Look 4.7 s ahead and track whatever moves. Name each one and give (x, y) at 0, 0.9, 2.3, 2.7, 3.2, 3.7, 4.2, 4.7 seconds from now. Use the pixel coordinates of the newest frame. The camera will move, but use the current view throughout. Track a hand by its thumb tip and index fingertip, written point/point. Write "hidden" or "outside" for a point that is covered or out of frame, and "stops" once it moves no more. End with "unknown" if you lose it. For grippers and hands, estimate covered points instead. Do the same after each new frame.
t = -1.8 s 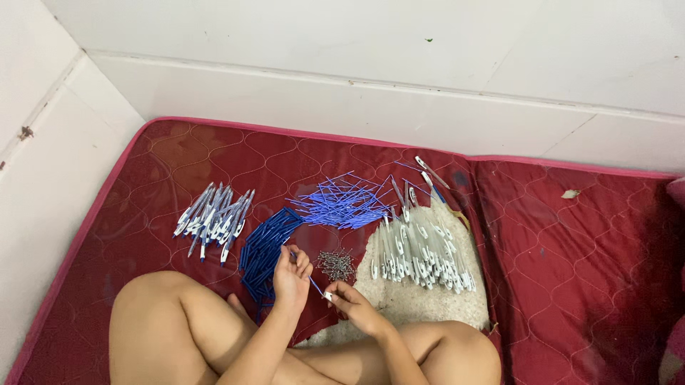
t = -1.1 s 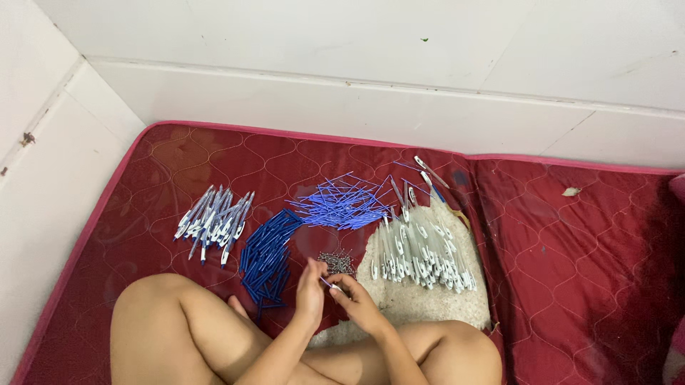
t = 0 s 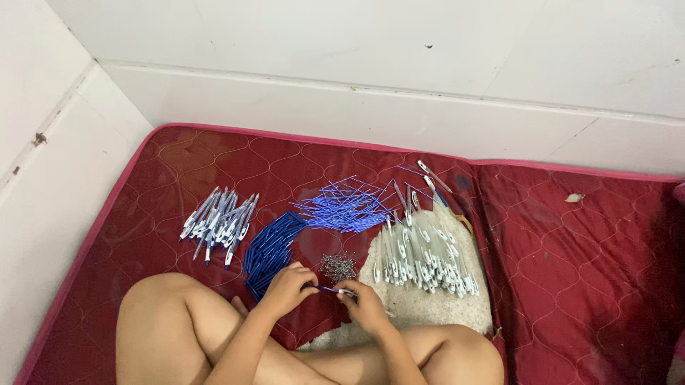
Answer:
clear pen barrel with white clip: (349, 293) (344, 299) (274, 213) hidden hidden hidden hidden hidden
clear pen barrel with white clip: hidden hidden hidden (379, 263) (383, 263) (405, 272) (367, 267) (393, 282)
left hand: (318, 291)/(316, 285) (331, 298)/(330, 295) (266, 239)/(269, 240) (201, 242)/(221, 247) (323, 274)/(323, 264) (327, 275)/(333, 268) (347, 309)/(353, 305) (340, 304)/(351, 298)
right hand: (338, 294)/(333, 290) (334, 303)/(334, 295) (380, 275)/(392, 259) (375, 282)/(383, 281) (377, 275)/(386, 278) (405, 271)/(404, 276) (375, 277)/(381, 275) (392, 277)/(397, 275)

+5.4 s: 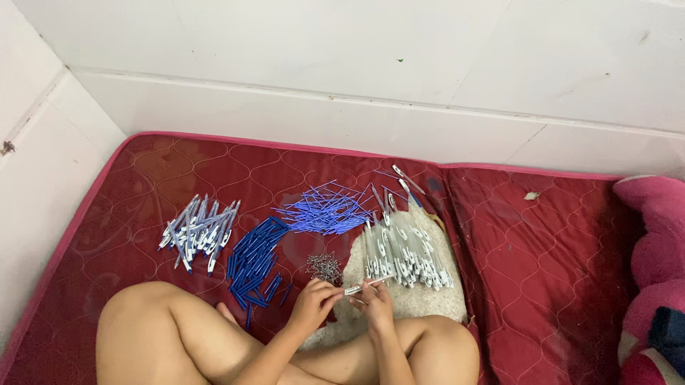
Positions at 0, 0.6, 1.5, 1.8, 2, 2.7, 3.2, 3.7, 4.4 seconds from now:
clear pen barrel with white clip: (365, 286) (365, 286) (367, 281) (362, 283) (361, 282) (363, 277) (375, 273) (351, 281) (340, 295)
thin blue ink refill: hidden hidden hidden hidden hidden hidden hidden (316, 271) (304, 286)
left hand: (342, 295)/(346, 288) (341, 292)/(347, 284) (341, 290)/(344, 284) (341, 289)/(344, 283) (342, 290)/(344, 283) (344, 259)/(345, 261) (353, 217)/(350, 218) (292, 274)/(295, 273) (284, 285)/(285, 283)
right hand: (364, 282)/(363, 280) (365, 282)/(366, 278) (365, 279)/(364, 275) (361, 280)/(362, 273) (361, 280)/(362, 274) (354, 275)/(350, 275) (367, 268)/(361, 279) (344, 278)/(340, 264) (329, 294)/(326, 277)

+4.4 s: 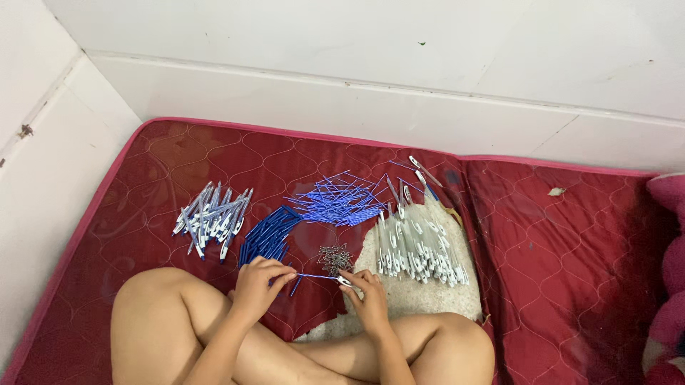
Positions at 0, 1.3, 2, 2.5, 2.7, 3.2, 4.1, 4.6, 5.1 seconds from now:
clear pen barrel with white clip: (352, 287) (341, 299) (344, 293) (344, 294) (345, 296) (346, 300) (337, 300) (342, 289) (339, 291)
thin blue ink refill: (316, 277) (323, 289) hidden hidden hidden hidden hidden hidden hidden
dark blue pen plunger tube: hidden (303, 287) (315, 283) (314, 283) (318, 287) (319, 295) hidden hidden hidden
left hand: (295, 275)/(297, 273) (301, 294)/(298, 281) (309, 285)/(306, 285) (309, 285)/(307, 284) (311, 286)/(310, 287) (326, 297)/(316, 294) (323, 302)/(318, 295) (322, 285)/(320, 296) (322, 281)/(311, 301)
right hand: (340, 286)/(338, 269) (337, 298)/(326, 288) (340, 294)/(330, 283) (338, 295)/(331, 284) (335, 294)/(328, 287) (331, 302)/(328, 292) (326, 303)/(325, 292) (334, 294)/(339, 288) (330, 296)/(335, 290)

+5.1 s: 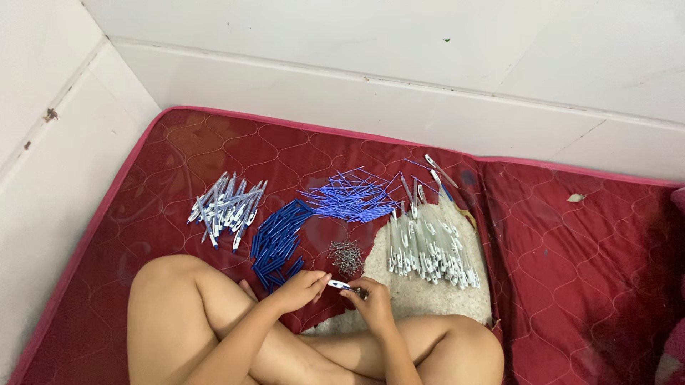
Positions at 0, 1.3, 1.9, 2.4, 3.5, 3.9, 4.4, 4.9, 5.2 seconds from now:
clear pen barrel with white clip: (348, 287) (228, 205) hidden hidden hidden hidden hidden hidden hidden
clear pen barrel with white clip: hidden hidden (438, 265) (387, 263) (382, 265) (382, 266) (379, 268) stops
small metal spring: hidden hidden hidden (331, 239) (337, 251) (336, 246) (361, 269) hidden hidden
left hand: (332, 276)/(320, 295) (247, 208)/(243, 208) (334, 247)/(335, 239) (328, 241)/(327, 239) (338, 251)/(336, 248) (334, 245)/(336, 241) (358, 274)/(360, 266) (351, 273)/(351, 268) (352, 274)/(347, 261)
right hand: (339, 292)/(345, 286) (391, 255)/(405, 254) (428, 262)/(430, 261) (380, 258)/(384, 267) (373, 260)/(374, 264) (371, 261)/(374, 266) (366, 267)/(364, 273) (367, 265)/(366, 267) (364, 271)/(365, 267)

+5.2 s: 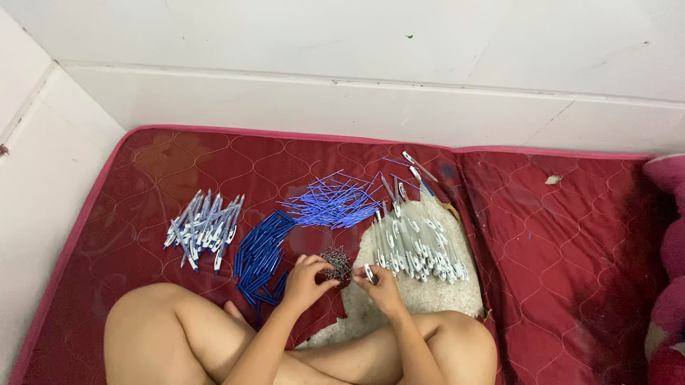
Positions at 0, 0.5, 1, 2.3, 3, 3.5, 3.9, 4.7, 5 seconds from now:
clear pen barrel with white clip: (371, 276) (361, 282) (379, 268) (362, 283) (368, 270) (374, 267) (383, 259) (373, 267) (372, 269)
left hand: (340, 282)/(334, 268) (340, 270)/(345, 273) (346, 296)/(345, 284) (349, 283)/(351, 277) (347, 272)/(334, 294) (329, 299)/(327, 299) (329, 241)/(324, 237) (317, 256)/(319, 252) (312, 265)/(313, 264)
right hand: (353, 277)/(353, 273) (345, 285)/(345, 286) (374, 267)/(375, 265) (350, 286)/(350, 278) (357, 271)/(354, 267) (362, 265)/(363, 259) (374, 254)/(371, 252) (360, 266)/(360, 260) (359, 268)/(360, 262)

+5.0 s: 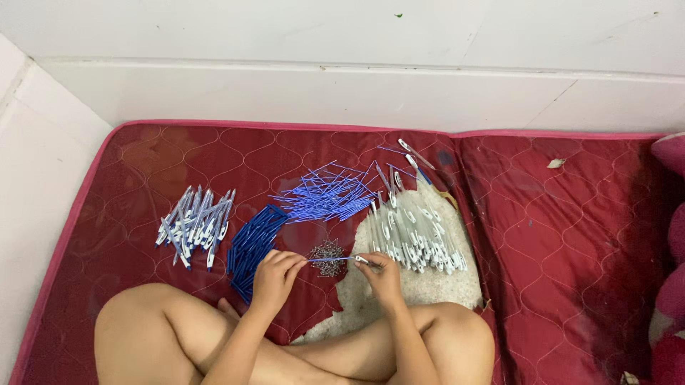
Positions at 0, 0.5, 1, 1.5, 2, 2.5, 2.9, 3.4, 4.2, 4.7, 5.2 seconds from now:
clear pen barrel with white clip: (368, 263) (364, 265) (361, 267) (343, 283) (344, 283) (339, 281) (343, 281) stops
dark blue pen plunger tube: hidden hidden hidden hidden hidden hidden (308, 276) (321, 281) (322, 283) (318, 279) (324, 277)
left hand: (305, 261)/(307, 260) (306, 263)/(306, 261) (307, 265)/(309, 263) (330, 280)/(329, 280) (290, 273)/(274, 263) (282, 278)/(275, 274) (316, 281)/(312, 275) (325, 288)/(323, 281) (327, 289)/(327, 283) (330, 287)/(328, 282) (322, 274)/(327, 271)
right hand: (355, 263)/(356, 256) (352, 266)/(353, 260) (352, 268)/(350, 263) (330, 282)/(328, 275) (336, 284)/(328, 279) (339, 284)/(324, 275) (339, 281)/(325, 274) (337, 285)/(328, 277) (336, 288)/(329, 282) (337, 285)/(333, 273) (338, 287)/(329, 274)

